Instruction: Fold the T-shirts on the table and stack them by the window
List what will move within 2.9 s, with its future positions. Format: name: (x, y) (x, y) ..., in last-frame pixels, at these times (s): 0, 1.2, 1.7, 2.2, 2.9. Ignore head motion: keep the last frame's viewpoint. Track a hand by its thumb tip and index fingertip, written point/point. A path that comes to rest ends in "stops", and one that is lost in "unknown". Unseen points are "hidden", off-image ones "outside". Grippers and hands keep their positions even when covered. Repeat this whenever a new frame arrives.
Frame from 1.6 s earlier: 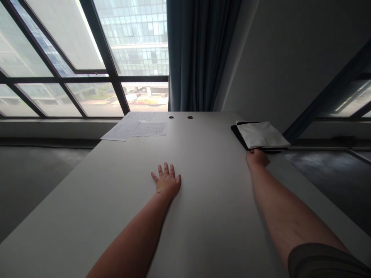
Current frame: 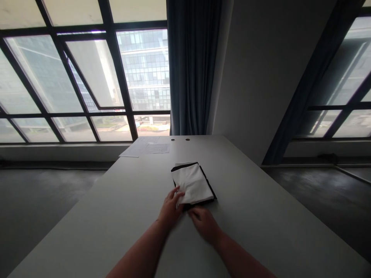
white T-shirt: (192, 184) (188, 177) (184, 178) (177, 183) (174, 186)
plain black T-shirt: (208, 188) (200, 172) stops
left hand: (182, 204)/(184, 194) (173, 188)/(172, 194) (177, 198)/(180, 190) (164, 191)/(167, 184) (178, 192)/(175, 191)
right hand: (190, 212)/(186, 214) (195, 202)/(190, 202) (194, 207)/(193, 191) (200, 196)/(203, 198) (189, 225)/(190, 225)

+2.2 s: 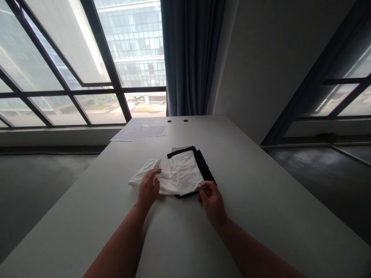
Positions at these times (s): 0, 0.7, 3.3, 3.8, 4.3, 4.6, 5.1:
white T-shirt: (171, 175) (168, 179) hidden (116, 152) stops
plain black T-shirt: (199, 165) (199, 165) (199, 165) (199, 165) (192, 165) (193, 171) (184, 170)
left hand: (158, 180)/(161, 173) (173, 181)/(170, 180) unknown
right hand: (199, 186)/(202, 188) (185, 216)/(186, 216) (185, 208)/(182, 210) (189, 201)/(185, 203) unknown

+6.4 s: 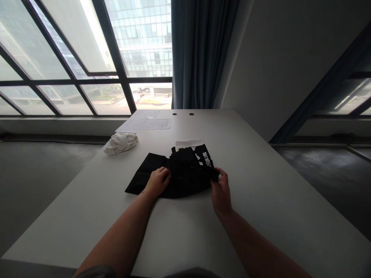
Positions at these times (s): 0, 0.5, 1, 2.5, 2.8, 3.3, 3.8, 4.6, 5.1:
plain black T-shirt: (173, 175) (168, 171) (162, 171) hidden (125, 143) stops
black T-shirt with yellow and white print: (202, 158) (202, 158) (202, 158) (202, 158) (202, 158) (198, 167) (198, 166) (201, 169) (186, 170)
left hand: (169, 176)/(171, 176) (180, 187)/(183, 178) (163, 169)/(163, 167) unknown
right hand: (211, 176)/(214, 169) (207, 178)/(207, 167) (200, 186)/(194, 178) (195, 191)/(190, 192) (198, 188)/(192, 187) (208, 176)/(209, 173) (206, 177)/(205, 171) (188, 209)/(187, 213) (197, 186)/(190, 179)

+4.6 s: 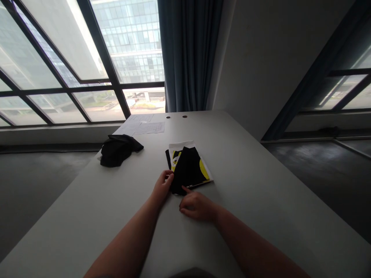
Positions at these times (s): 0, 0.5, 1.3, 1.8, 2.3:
black T-shirt with yellow and white print: (188, 169) (175, 171) (178, 171) (178, 171) (172, 173)
left hand: (173, 175)/(174, 175) (148, 173)/(150, 166) (174, 187)/(173, 194) (175, 183)/(179, 178) (162, 172)/(163, 173)
right hand: (181, 210)/(181, 214) (191, 186)/(184, 180) (218, 169)/(222, 160) (200, 177)/(198, 168) (196, 192)/(198, 193)

